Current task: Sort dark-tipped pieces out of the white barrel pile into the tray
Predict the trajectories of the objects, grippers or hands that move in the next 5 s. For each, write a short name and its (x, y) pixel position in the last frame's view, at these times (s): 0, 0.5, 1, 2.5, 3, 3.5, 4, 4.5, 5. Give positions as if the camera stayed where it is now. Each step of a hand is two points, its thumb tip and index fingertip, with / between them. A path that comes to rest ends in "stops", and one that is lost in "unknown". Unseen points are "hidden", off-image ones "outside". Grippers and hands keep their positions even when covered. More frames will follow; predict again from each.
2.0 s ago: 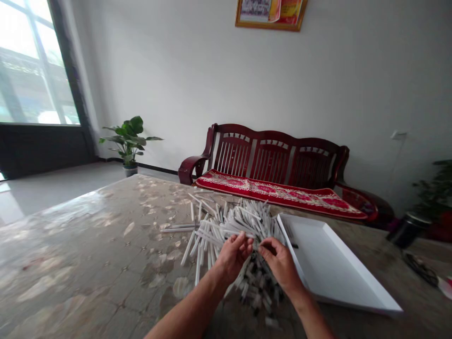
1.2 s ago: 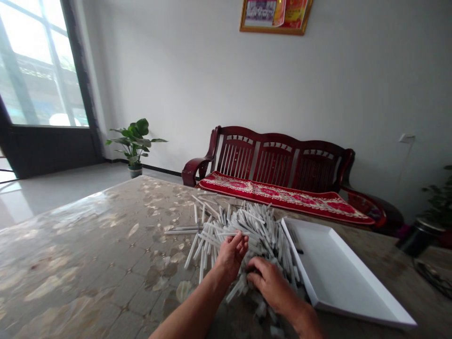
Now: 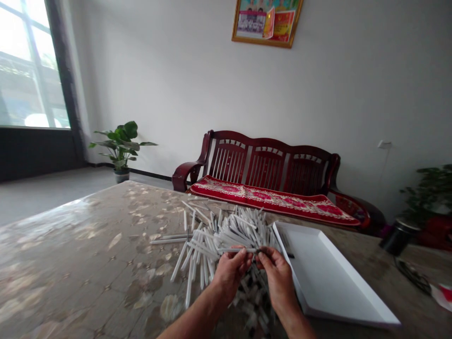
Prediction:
translucent white pen barrel: (237, 250) (238, 250) (240, 252) (246, 270) (223, 240) (230, 239) (241, 248) (243, 245) (251, 245)
left hand: (248, 249)/(243, 250) (250, 252)/(245, 253) (252, 252)/(248, 255) (253, 255)/(257, 279) (230, 232)/(229, 236) (237, 238)/(234, 239) (242, 245)/(240, 245) (242, 242)/(241, 244) (252, 252)/(247, 245)
right hand: (259, 252)/(259, 249) (258, 253)/(257, 252) (262, 251)/(258, 261) (265, 246)/(266, 264) (243, 299)/(240, 293) (257, 257)/(258, 255) (256, 258)/(255, 257) (256, 254)/(256, 253) (264, 245)/(262, 243)

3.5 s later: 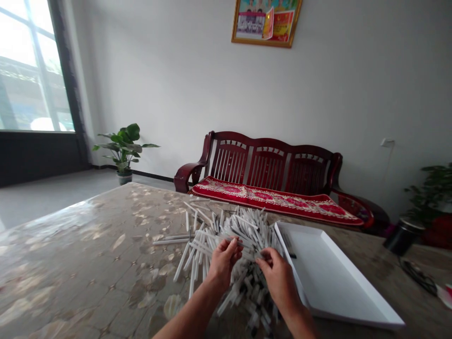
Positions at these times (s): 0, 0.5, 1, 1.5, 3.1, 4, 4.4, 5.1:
translucent white pen barrel: (232, 239) (243, 248) (245, 245) (253, 245) (291, 238) hidden hidden hidden
translucent white pen barrel: hidden hidden hidden hidden hidden hidden (257, 246) (243, 248)
left hand: (239, 238)/(236, 239) (244, 245)/(242, 245) (244, 242)/(242, 244) (253, 252)/(248, 245) (232, 240)/(230, 240) (236, 241)/(239, 239) (247, 251)/(249, 250) (240, 239)/(243, 242)
right hand: (258, 257)/(260, 255) (257, 258)/(257, 257) (258, 254)/(258, 253) (265, 245)/(264, 243) (287, 231)/(290, 229) (257, 231)/(255, 237) (262, 247)/(259, 238) (257, 245)/(251, 245)

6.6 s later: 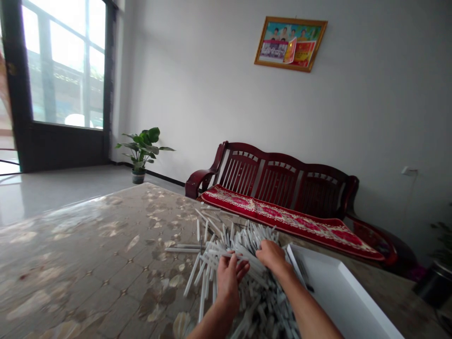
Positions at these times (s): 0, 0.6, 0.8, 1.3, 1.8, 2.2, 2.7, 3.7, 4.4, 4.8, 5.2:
translucent white pen barrel: (226, 254) (230, 256) (233, 256) (249, 268) (242, 260) (244, 261) (252, 268) (256, 268) (260, 274) stops
left hand: (237, 251)/(232, 254) (238, 252)/(235, 256) (243, 252)/(239, 258) (263, 264)/(258, 270) (250, 258)/(247, 262) (252, 260)/(248, 264) (258, 266)/(252, 267) (257, 268)/(253, 268) (266, 270)/(259, 273) stops

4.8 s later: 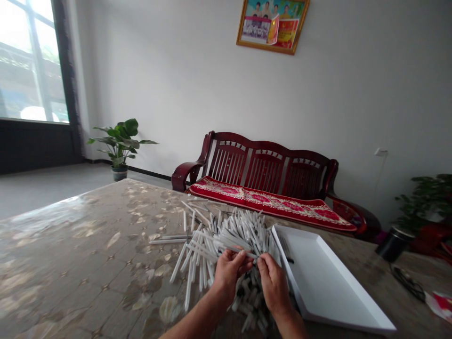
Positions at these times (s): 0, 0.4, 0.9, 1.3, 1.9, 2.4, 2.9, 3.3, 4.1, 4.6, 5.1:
translucent white pen barrel: (240, 252) (241, 253) (242, 255) (243, 254) (259, 252) (292, 244) stops
translucent white pen barrel: hidden hidden hidden hidden hidden hidden hidden (237, 241) (221, 242) stops
left hand: (247, 250)/(242, 253) (249, 252)/(242, 254) (250, 253)/(244, 256) (251, 254)/(244, 256) (250, 252)/(243, 247) (235, 242)/(231, 242) (229, 241)/(227, 240) (229, 243)/(227, 241) (229, 239)/(229, 246) (227, 239)/(224, 245) (225, 237)/(223, 245)
right hand: (260, 258)/(256, 265) (260, 256)/(257, 268) (261, 257)/(258, 267) (261, 255)/(257, 275) (273, 253)/(269, 259) (295, 251)/(296, 260) (267, 241)/(264, 242) (251, 246)/(250, 247) (247, 240)/(249, 241) (253, 236)/(251, 237) (256, 266)/(252, 267)

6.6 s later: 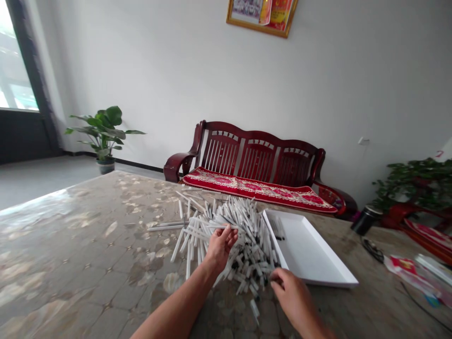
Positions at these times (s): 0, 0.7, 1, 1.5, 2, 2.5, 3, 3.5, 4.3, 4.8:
translucent white pen barrel: (222, 227) (227, 230) (230, 233) (230, 231) (230, 232) (229, 227) (230, 228) (230, 226) (231, 228) (231, 235)
left hand: (230, 226)/(228, 228) (236, 229)/(233, 231) (238, 232)/(235, 234) (234, 231)/(231, 232) (237, 231)/(232, 233) (237, 226)/(233, 228) (238, 227)/(234, 229) stops
right hand: (273, 280)/(268, 282) (269, 282)/(262, 281) (268, 273)/(263, 273) (248, 233)/(247, 230) (247, 236)/(246, 236) (247, 231)/(244, 231) (247, 230)/(243, 235) (246, 231)/(243, 234) (244, 234)/(243, 239) (246, 230)/(243, 246)

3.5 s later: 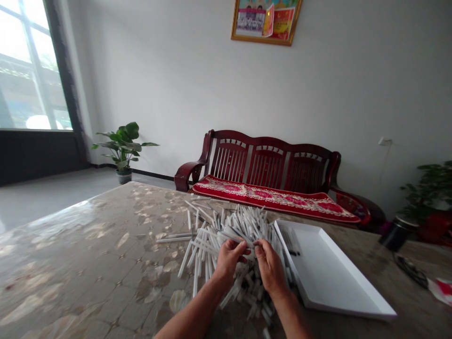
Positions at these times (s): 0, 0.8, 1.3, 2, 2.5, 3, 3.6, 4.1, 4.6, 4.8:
translucent white pen barrel: (239, 239) (240, 241) (240, 249) (237, 239) (258, 245) (258, 247) (260, 246) (267, 242) (303, 238) (299, 241)
left hand: (249, 242)/(244, 244) (249, 243)/(245, 246) (249, 244)/(245, 245) (240, 239)/(242, 243) (246, 249)/(252, 247) (246, 251)/(251, 249) (247, 250)/(253, 249) (248, 250)/(252, 243) (231, 240)/(234, 236) (229, 239)/(232, 235)
right hand: (256, 245)/(253, 248) (254, 248)/(253, 254) (256, 244)/(254, 262) (262, 255)/(260, 248) (279, 244)/(277, 241) (270, 247)/(269, 245) (271, 245)/(267, 238) (267, 240)/(263, 243) (298, 233)/(302, 239) (296, 236)/(298, 242)

